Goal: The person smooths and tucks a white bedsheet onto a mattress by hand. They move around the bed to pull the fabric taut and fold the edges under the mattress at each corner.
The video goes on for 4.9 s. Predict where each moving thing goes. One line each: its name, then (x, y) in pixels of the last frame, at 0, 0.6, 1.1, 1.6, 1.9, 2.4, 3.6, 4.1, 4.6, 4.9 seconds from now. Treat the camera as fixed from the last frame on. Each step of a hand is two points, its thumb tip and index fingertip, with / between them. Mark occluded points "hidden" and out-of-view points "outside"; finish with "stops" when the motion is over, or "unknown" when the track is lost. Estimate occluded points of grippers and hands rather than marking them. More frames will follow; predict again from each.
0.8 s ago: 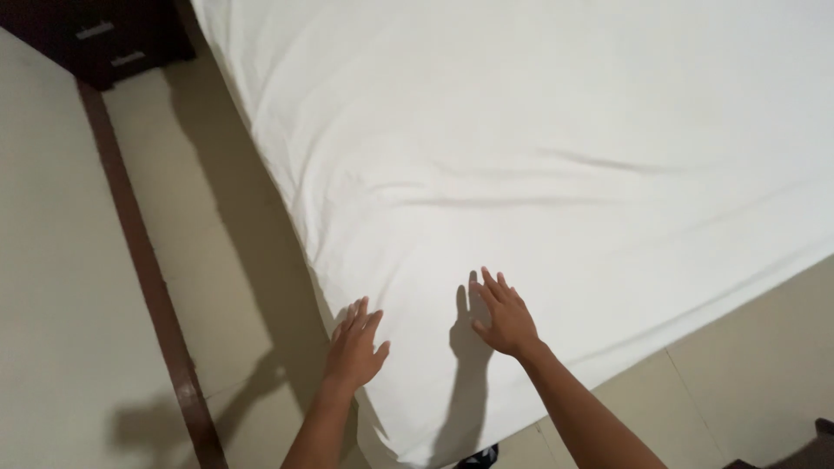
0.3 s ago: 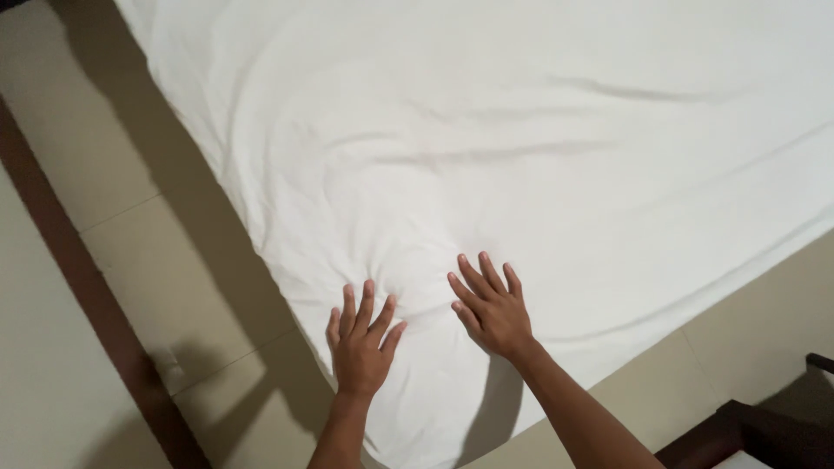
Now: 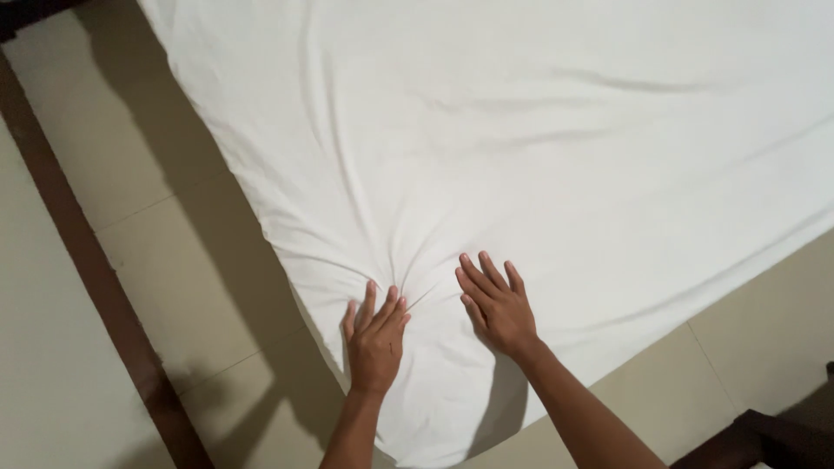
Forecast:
white bedsheet: (469, 156) (467, 172) (458, 186) (457, 180) (452, 182) (451, 180) (442, 162) (471, 143) (478, 46) (478, 46)
left hand: (408, 315)/(404, 298) (413, 317)/(405, 283) (413, 317)/(405, 283) (411, 315)/(403, 282) (413, 313)/(405, 279) (407, 284)/(401, 251) (423, 346)/(425, 332) (427, 393)/(435, 357) (305, 415)/(317, 366) (96, 433)/(105, 358)
right hand: (465, 296)/(457, 269) (454, 315)/(459, 276) (455, 315)/(459, 279) (453, 311)/(458, 275) (452, 309)/(458, 274) (446, 281)/(453, 246) (439, 347)/(438, 330) (442, 383)/(453, 343) (435, 438)/(454, 385) (431, 465)/(465, 402)

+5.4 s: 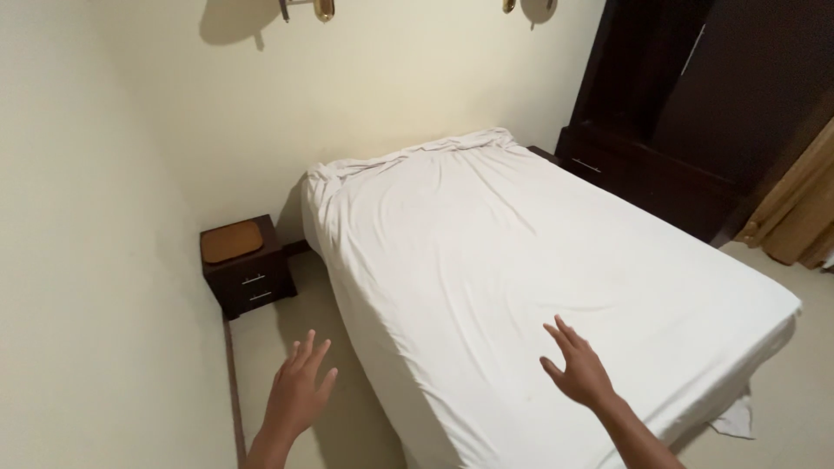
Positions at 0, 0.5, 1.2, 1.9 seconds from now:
left hand: (332, 373)/(325, 340) (248, 344)/(241, 316) (225, 286)/(219, 262) (224, 214)/(219, 198)
right hand: (542, 361)/(546, 325) (457, 313)/(462, 281) (411, 259)/(414, 232) (365, 206)/(368, 185)

